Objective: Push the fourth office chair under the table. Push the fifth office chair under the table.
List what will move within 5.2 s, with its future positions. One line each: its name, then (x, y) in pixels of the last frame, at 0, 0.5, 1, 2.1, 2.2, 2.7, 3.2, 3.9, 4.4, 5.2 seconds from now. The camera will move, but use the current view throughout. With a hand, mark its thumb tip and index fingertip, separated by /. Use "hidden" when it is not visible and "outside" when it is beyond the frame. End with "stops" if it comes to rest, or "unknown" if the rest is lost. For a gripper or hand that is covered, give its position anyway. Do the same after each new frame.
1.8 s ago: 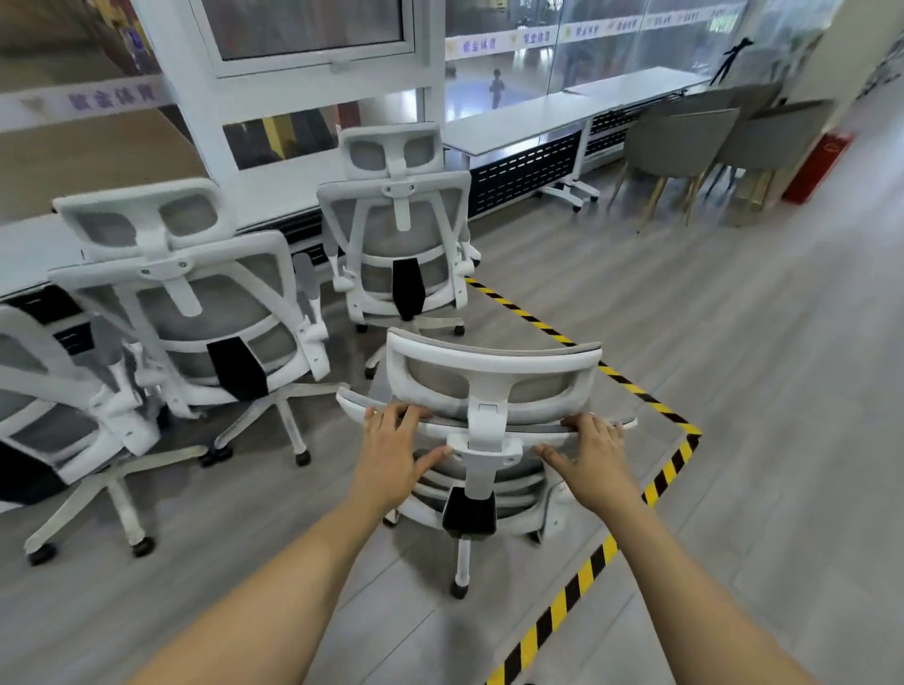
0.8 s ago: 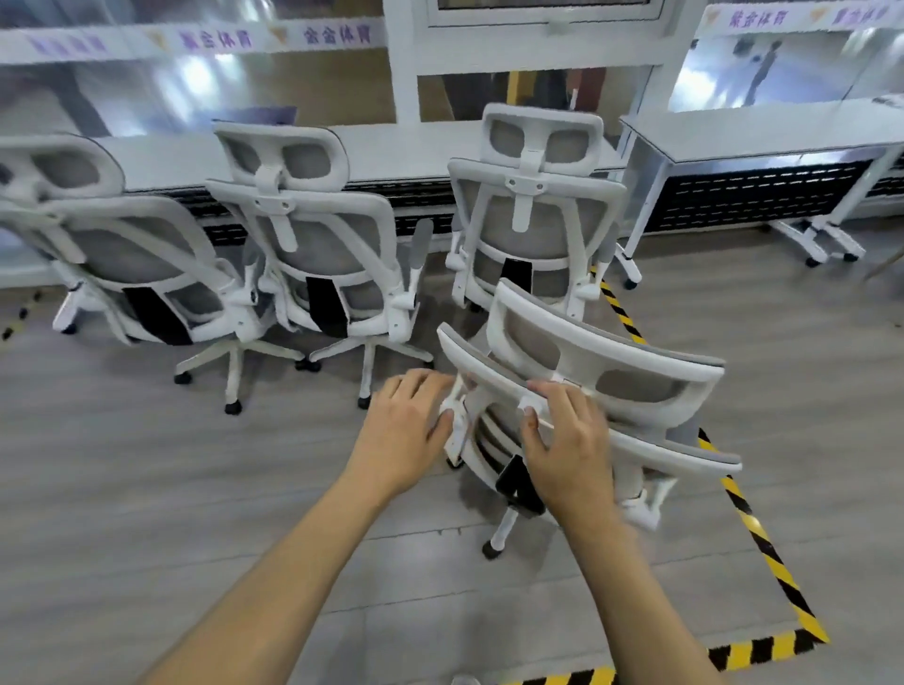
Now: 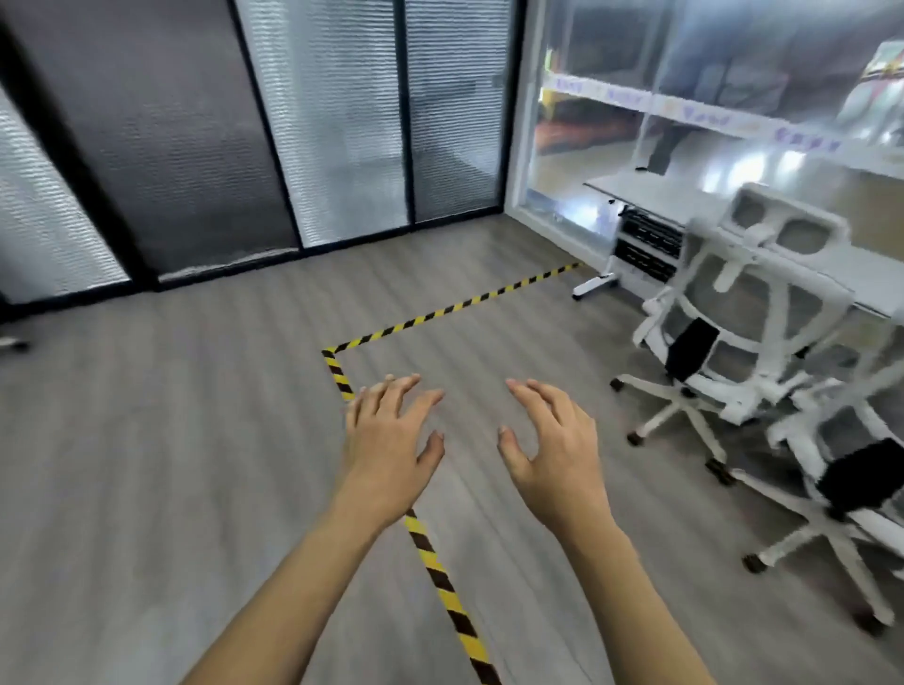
left hand: (436, 430)/(436, 399) (82, 350)/(79, 335) outside outside outside outside outside outside outside outside
right hand: (505, 429)/(512, 386) (153, 330)/(151, 304) outside outside outside outside outside outside outside outside

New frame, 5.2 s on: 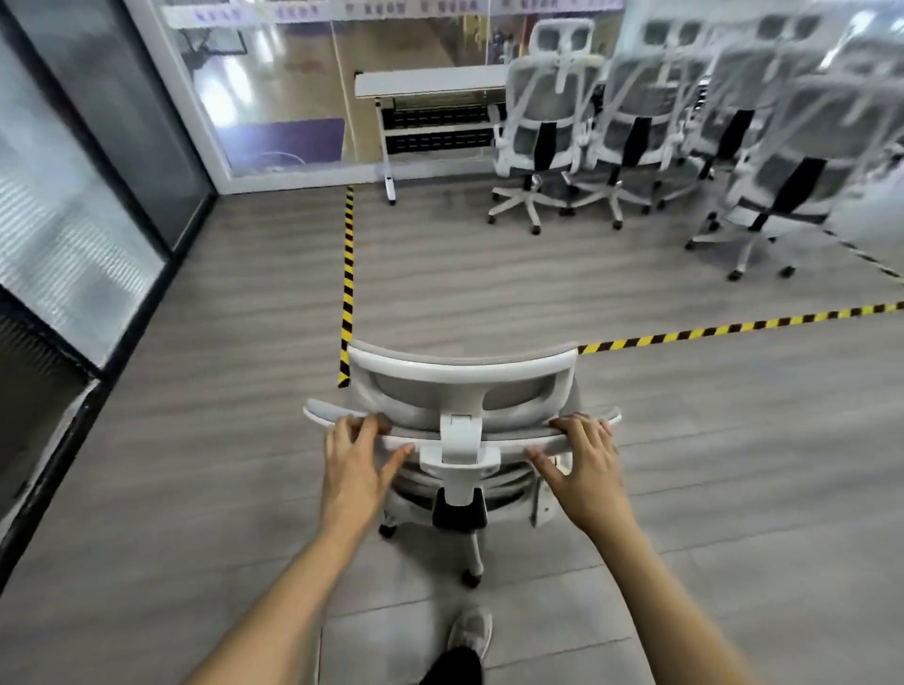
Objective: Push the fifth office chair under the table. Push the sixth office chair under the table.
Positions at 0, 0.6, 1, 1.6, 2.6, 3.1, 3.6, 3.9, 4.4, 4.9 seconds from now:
white mesh office chair: (460, 459) (593, 328) (641, 275) (670, 224) (658, 187) (664, 177) stops
left hand: (408, 446)/(387, 427) (604, 233)/(587, 229) (670, 170)/(657, 168) (697, 123)/(688, 119) (712, 93)/(704, 89) (698, 88)/(686, 86) (709, 149)/(689, 151) (699, 229)/(686, 227) (740, 468)/(718, 504) unknown
right hand: (530, 450)/(551, 430) (683, 257)/(698, 252) (737, 187)/(747, 186) (757, 122)/(762, 123) (753, 80)/(753, 75) (700, 86)/(691, 78) (684, 141)/(665, 135) (657, 207)/(639, 200) (635, 429)/(611, 449) outside

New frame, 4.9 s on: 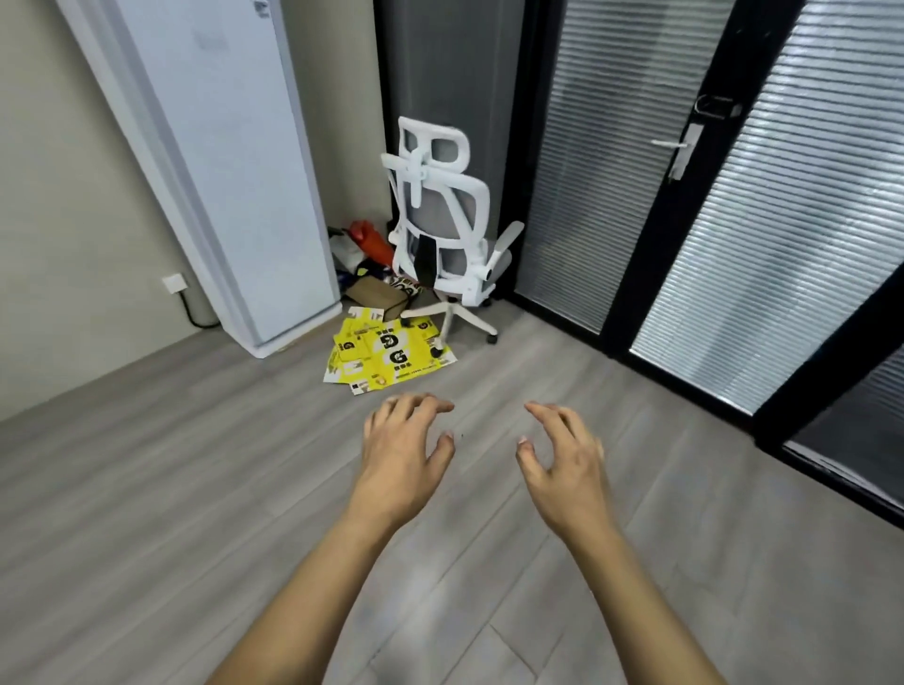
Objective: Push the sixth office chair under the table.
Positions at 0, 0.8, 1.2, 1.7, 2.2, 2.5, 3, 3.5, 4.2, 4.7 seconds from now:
white mesh office chair: (445, 237) (445, 237) (445, 237) (437, 242) (449, 261) (464, 286) (505, 360) (598, 523) outside hidden
left hand: (446, 419)/(449, 398) (393, 188)/(395, 188) (391, 154)/(394, 157) (399, 155)/(402, 156) (404, 168)/(406, 172) (423, 179)/(428, 184) (476, 238)/(488, 239) (589, 370)/(605, 365) outside unknown
right hand: (522, 427)/(524, 393) (445, 189)/(445, 177) (440, 166)/(444, 156) (441, 173)/(453, 175) (429, 186)/(444, 192) (431, 204)/(445, 213) (460, 272)/(469, 286) (557, 441)/(568, 473) outside unknown

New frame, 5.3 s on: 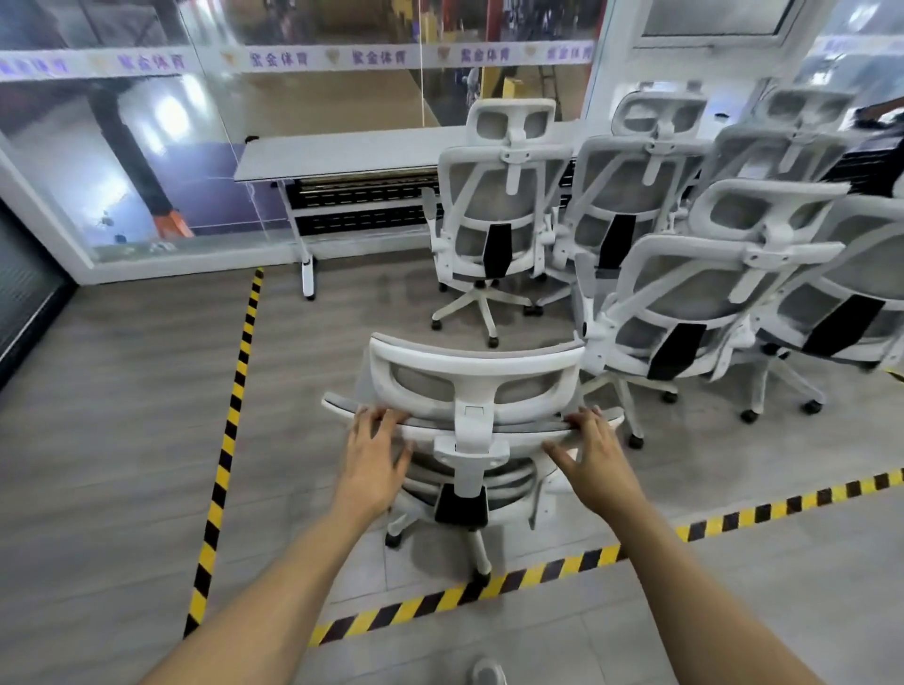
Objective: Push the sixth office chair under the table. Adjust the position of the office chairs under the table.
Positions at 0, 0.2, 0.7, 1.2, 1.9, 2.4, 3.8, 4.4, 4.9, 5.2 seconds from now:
white mesh office chair: (469, 455) (474, 423) (484, 399) (452, 112) stops
white mesh office chair: (497, 219) (497, 219) (497, 219) (497, 219) (497, 219) (497, 219) (505, 217) (443, 227) (387, 231) (381, 228)
left hand: (408, 448)/(406, 417) (427, 401)/(427, 366) (426, 351)/(432, 327) (340, 270)/(345, 254) (311, 181)/(319, 178) (351, 138)/(356, 132) (453, 142)/(451, 152) (381, 152)/(377, 159) (336, 155)/(325, 160) (333, 147)/(323, 151)
right hand: (546, 441)/(566, 418) (554, 383)/(571, 365) (563, 325)/(573, 313) (449, 235)/(455, 213) (373, 182)/(380, 169) (406, 141)/(413, 130) (529, 140)/(532, 147) (450, 150)/(457, 156) (394, 157)/(401, 155) (391, 157)/(398, 155)

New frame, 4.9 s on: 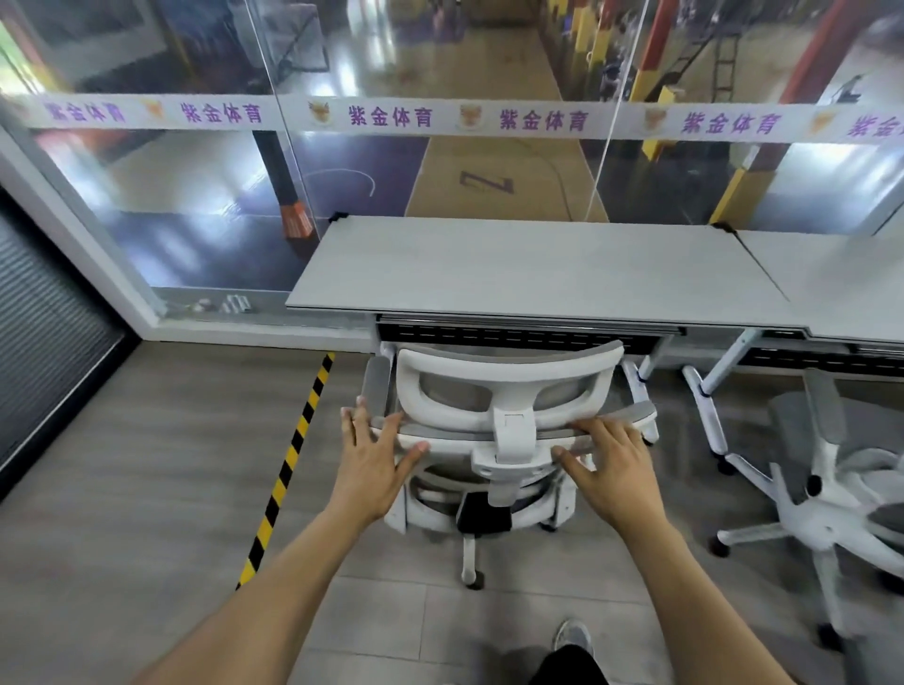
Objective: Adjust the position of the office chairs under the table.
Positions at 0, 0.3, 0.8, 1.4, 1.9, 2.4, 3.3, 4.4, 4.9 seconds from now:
white mesh office chair: (497, 459) (489, 454) (509, 443) (508, 430) (390, 429) stops
white mesh office chair: (840, 473) (840, 473) (840, 473) (840, 473) (840, 473) (840, 473) outside outside outside
left hand: (418, 439)/(398, 414) (415, 433)/(396, 405) (440, 412)/(422, 394) (496, 407)/(493, 395) (764, 388)/(761, 367) outside outside outside outside
right hand: (555, 449)/(570, 431) (546, 447)/(563, 430) (569, 431)/(588, 413) (608, 409)/(615, 393) (845, 395)/(850, 375) outside outside outside outside

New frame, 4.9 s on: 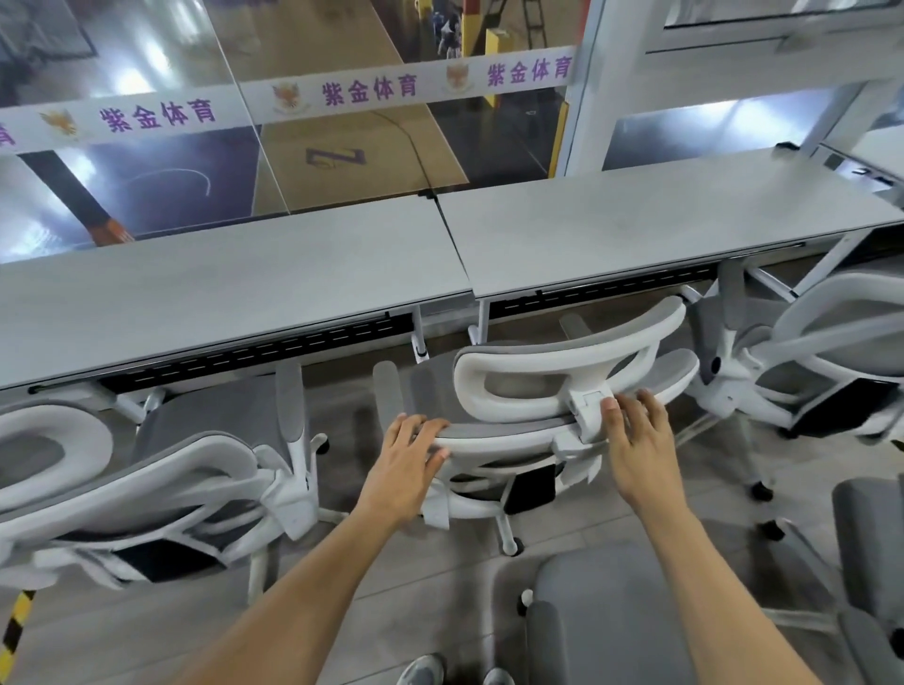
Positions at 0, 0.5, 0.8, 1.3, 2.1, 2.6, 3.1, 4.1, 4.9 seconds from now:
white mesh office chair: (537, 431) (519, 436) (492, 391) stops
left hand: (442, 446)/(443, 422) (462, 468)/(465, 443) (600, 558)/(611, 528) outside unknown
right hand: (611, 402)/(608, 396) (628, 443)/(637, 421) (790, 579)/(811, 535) outside unknown

